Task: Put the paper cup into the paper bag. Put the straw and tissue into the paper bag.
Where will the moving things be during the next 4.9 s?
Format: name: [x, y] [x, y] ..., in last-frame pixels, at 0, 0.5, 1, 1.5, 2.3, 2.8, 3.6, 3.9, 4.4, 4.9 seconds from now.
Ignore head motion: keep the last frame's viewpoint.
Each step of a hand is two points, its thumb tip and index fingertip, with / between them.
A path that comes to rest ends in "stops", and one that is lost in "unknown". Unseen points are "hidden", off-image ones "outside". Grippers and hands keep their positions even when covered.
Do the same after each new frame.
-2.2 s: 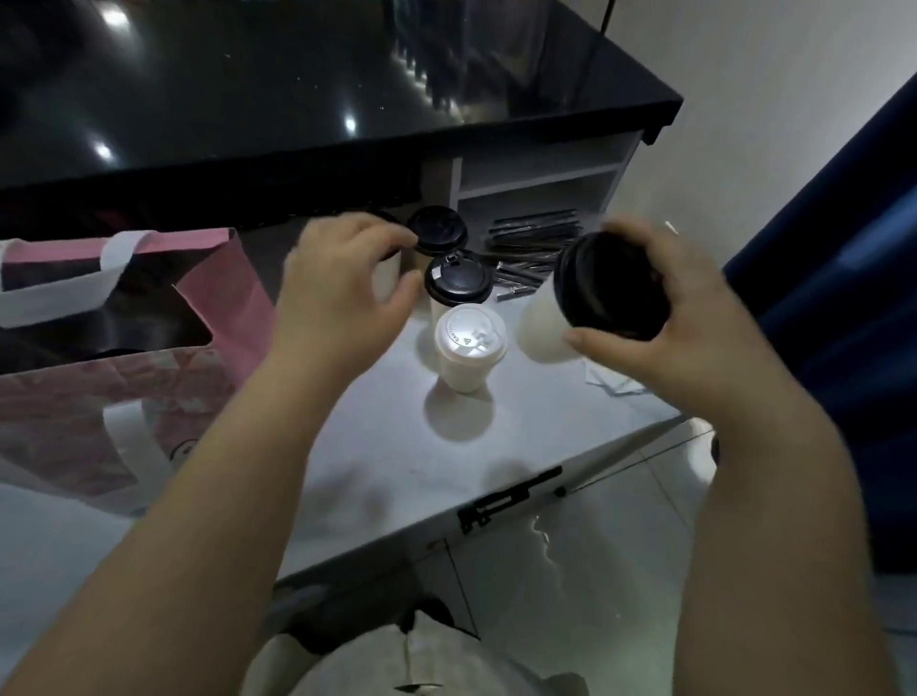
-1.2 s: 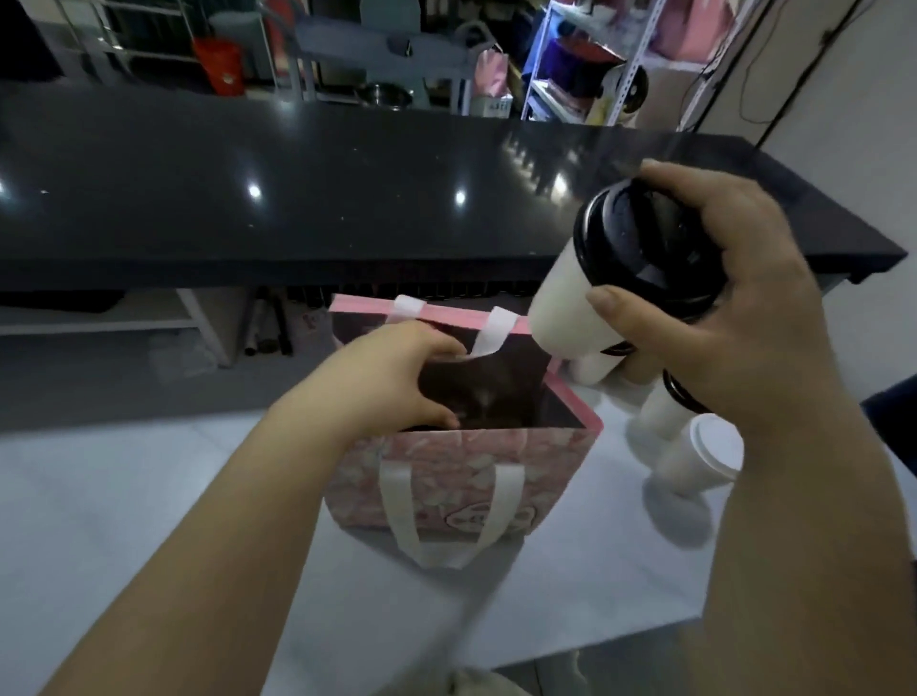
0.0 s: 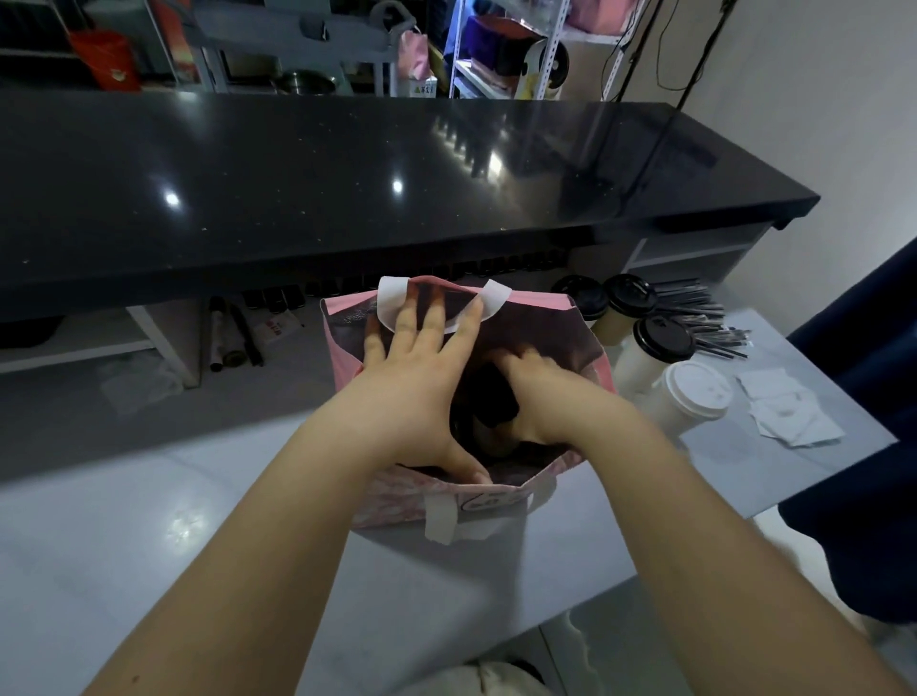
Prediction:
pink cat-print bag with white handles: [466, 416] [473, 413] [467, 408] [475, 409] [534, 409] stops
left hand: [488, 478]/[478, 293] [483, 481]/[486, 297] [489, 459]/[475, 288] [501, 417]/[489, 286] [865, 473]/[851, 419] [876, 546]/[863, 505] [767, 394]/[755, 381] [728, 361]/[712, 347] [708, 348]/[687, 332] [717, 332]/[695, 316]
right hand: [492, 429]/[483, 352] [496, 414]/[504, 340] [474, 424]/[480, 353] [472, 424]/[480, 354] outside/[894, 459] outside [808, 389]/[788, 373] [753, 366]/[726, 353] [698, 329]/[687, 323] [726, 308]/[719, 307]

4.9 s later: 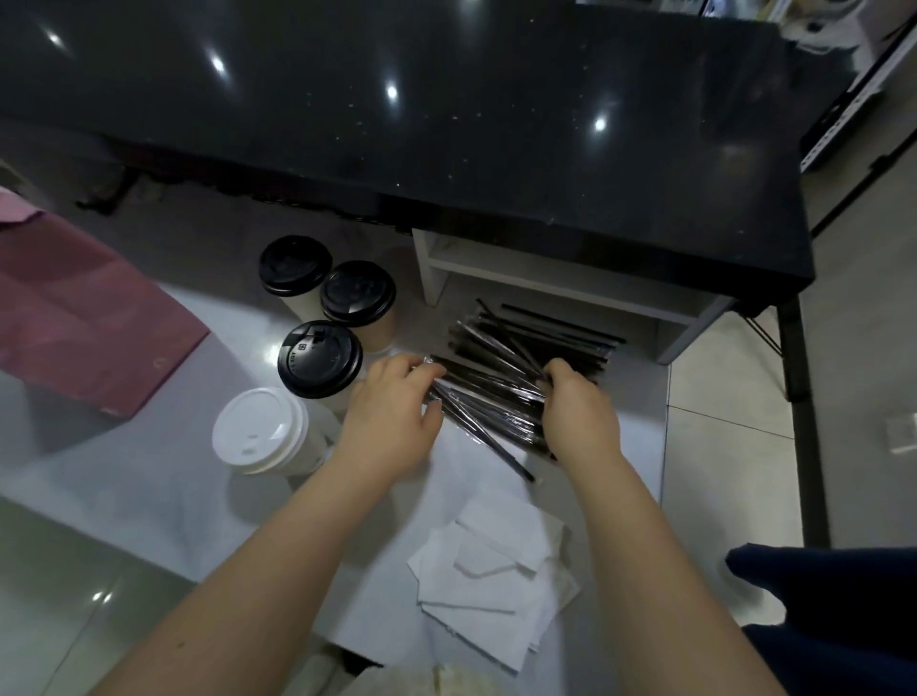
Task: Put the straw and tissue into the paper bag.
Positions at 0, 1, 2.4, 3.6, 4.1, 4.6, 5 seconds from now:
pink cat-print bag with white handles: [86, 313] [86, 313] [87, 310] [131, 354] stops
bunch of wrapped black straws: [513, 344] outside outside hidden hidden hidden hidden
left hand: [435, 400]/[439, 365] outside outside outside [39, 406]/[86, 371] [381, 550]/[426, 520] [430, 536]/[448, 517]
right hand: [561, 393]/[548, 384] outside/[21, 510] outside outside [20, 466]/[45, 431] [431, 643]/[444, 612] [521, 580]/[552, 560]

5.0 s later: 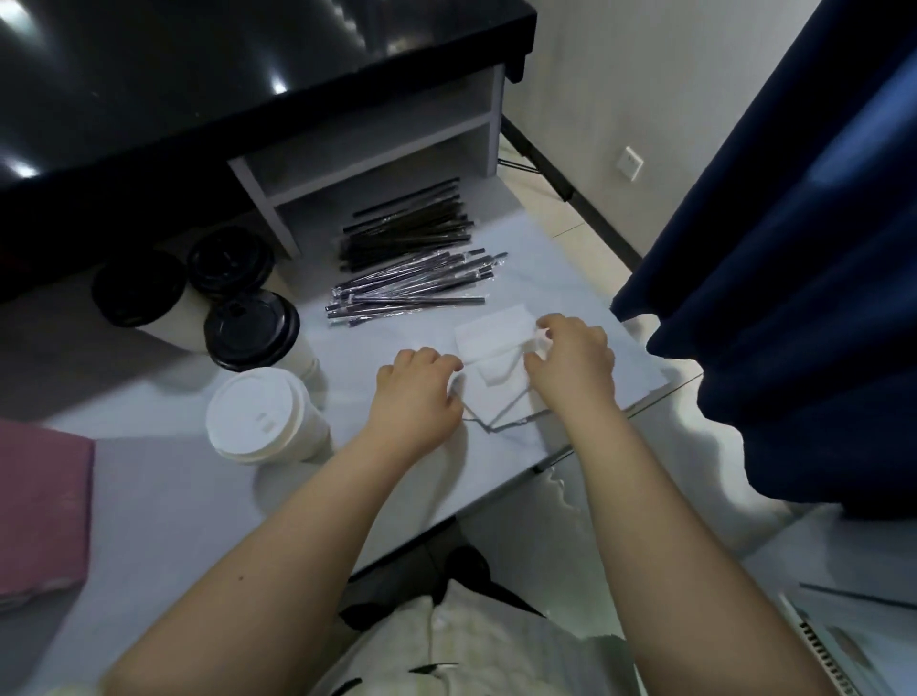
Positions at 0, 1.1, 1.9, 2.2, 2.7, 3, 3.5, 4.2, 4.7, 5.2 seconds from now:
pink cat-print bag with white handles: [43, 509] [43, 509] [43, 509] [43, 509] [43, 509] [43, 509] outside outside outside outside
white tissue: [496, 339] [495, 357] [491, 284] [384, 214] outside outside outside hidden hidden hidden
left hand: [458, 379]/[456, 364] [456, 361]/[462, 332] [427, 310]/[435, 269] [310, 261]/[302, 202] outside outside outside outside outside outside
right hand: [533, 346]/[539, 322] [498, 372]/[522, 336] [525, 296]/[527, 292] [430, 229]/[418, 214] outside outside outside outside outside outside

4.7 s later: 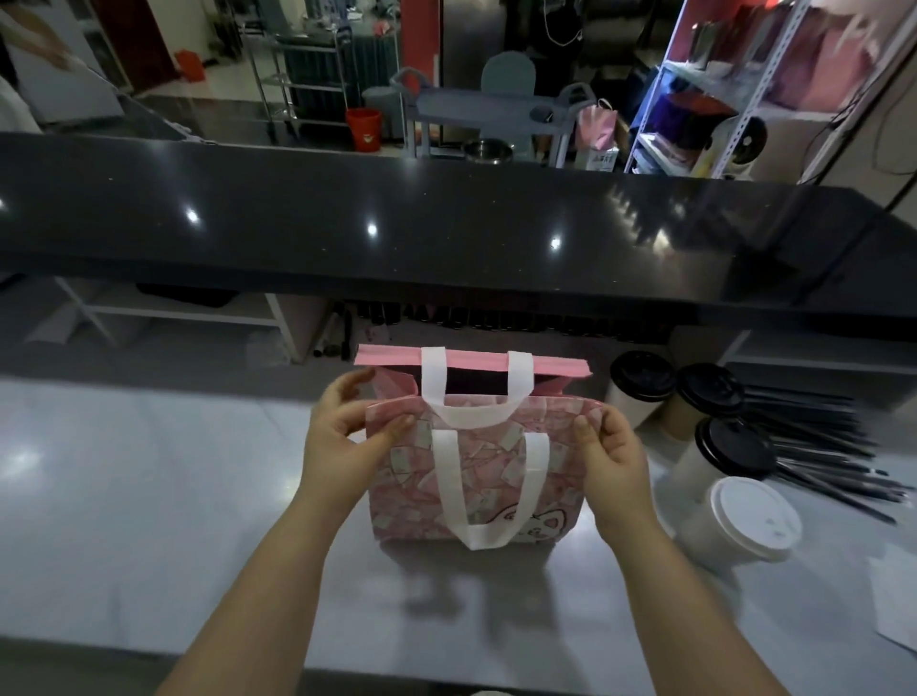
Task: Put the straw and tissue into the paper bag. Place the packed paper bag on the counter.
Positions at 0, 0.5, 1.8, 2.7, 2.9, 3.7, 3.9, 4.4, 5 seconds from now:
pink cat-print bag with white handles: [476, 452] [471, 456] [473, 473] [465, 469] [461, 469] [454, 474] [452, 468] [444, 458] [437, 455]
left hand: [415, 418]/[410, 403] [414, 412]/[410, 390] [406, 416]/[390, 406] [504, 400]/[502, 380] [480, 402]/[488, 403] [438, 415]/[425, 397] [409, 403]/[415, 402] [367, 404]/[386, 394] [391, 540]/[387, 525]
right hand: [574, 416]/[567, 426] [570, 399]/[565, 386] [557, 425]/[567, 403] [504, 407]/[493, 384] [521, 409]/[513, 413] [567, 408]/[553, 384] [570, 396]/[549, 391] [587, 386]/[571, 386] [567, 506]/[569, 486]

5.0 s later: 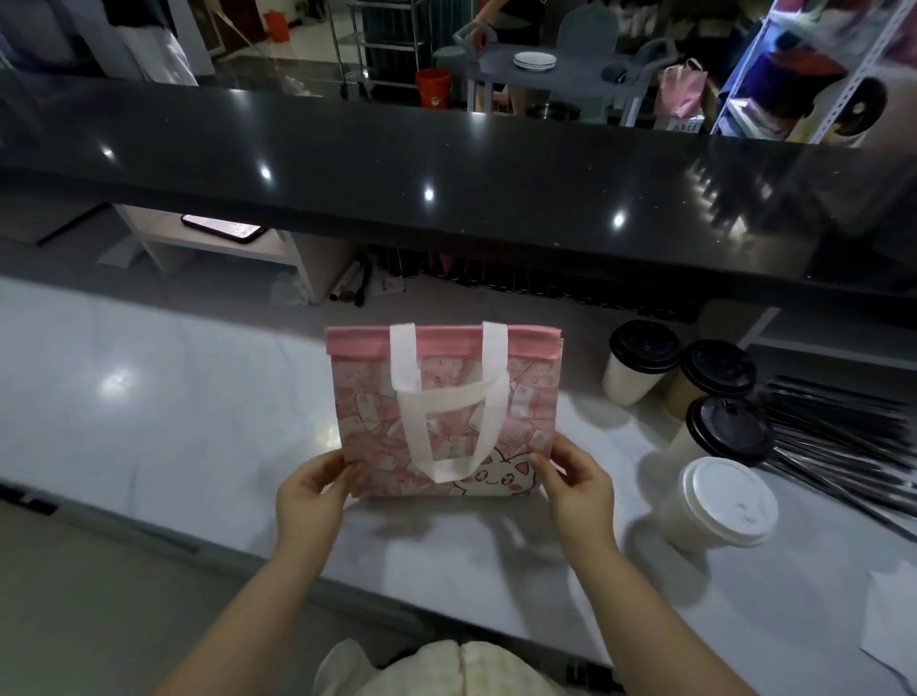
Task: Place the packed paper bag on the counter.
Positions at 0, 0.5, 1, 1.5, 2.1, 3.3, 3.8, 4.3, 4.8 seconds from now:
pink cat-print bag with white handles: [446, 412] [237, 351] outside hidden hidden outside outside outside outside
left hand: [358, 465]/[355, 450] [117, 430]/[103, 427] outside unknown
right hand: [530, 459]/[533, 439] [337, 358]/[329, 335] outside outside outside outside outside outside outside

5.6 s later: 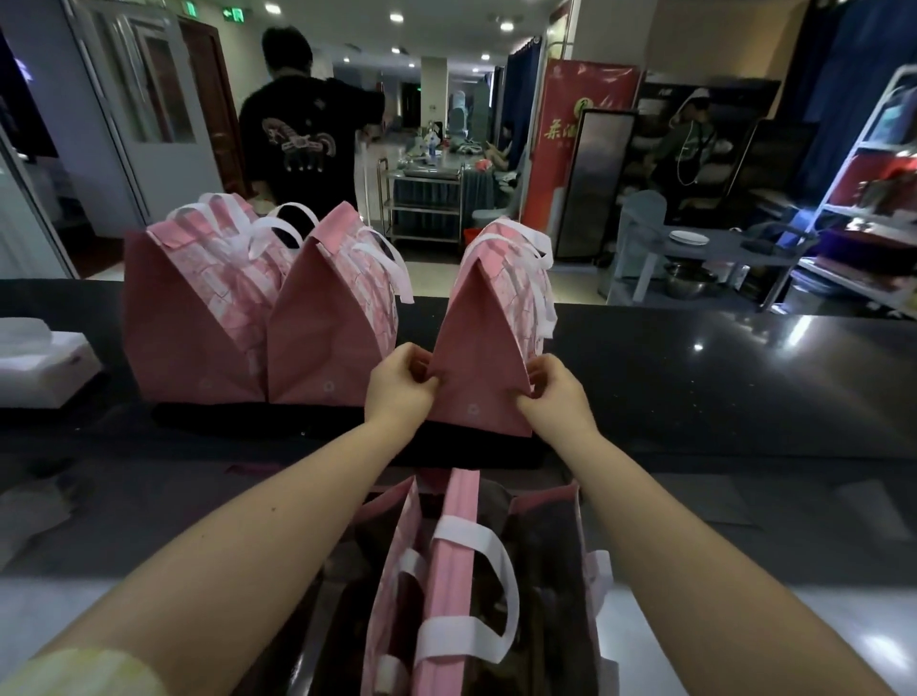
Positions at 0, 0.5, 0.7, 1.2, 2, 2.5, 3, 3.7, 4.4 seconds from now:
pink cat-print bag with white handles: [491, 333] [468, 323] [452, 317] [454, 315] [454, 315] [454, 315] [454, 315] [454, 315] hidden
pink cat-print bag with white handles: [513, 591] [513, 591] [513, 591] [513, 591] [493, 640] [532, 677] [569, 695] outside outside
left hand: [440, 377]/[434, 372] [403, 396]/[409, 388] [393, 384]/[395, 375] [439, 421]/[427, 401] outside outside outside outside outside
right hand: [509, 392]/[520, 377] [509, 397]/[503, 380] [492, 389]/[483, 369] [483, 431]/[483, 408] [602, 528]/[572, 501] [648, 624]/[651, 594] [716, 663]/[728, 668] outside unknown

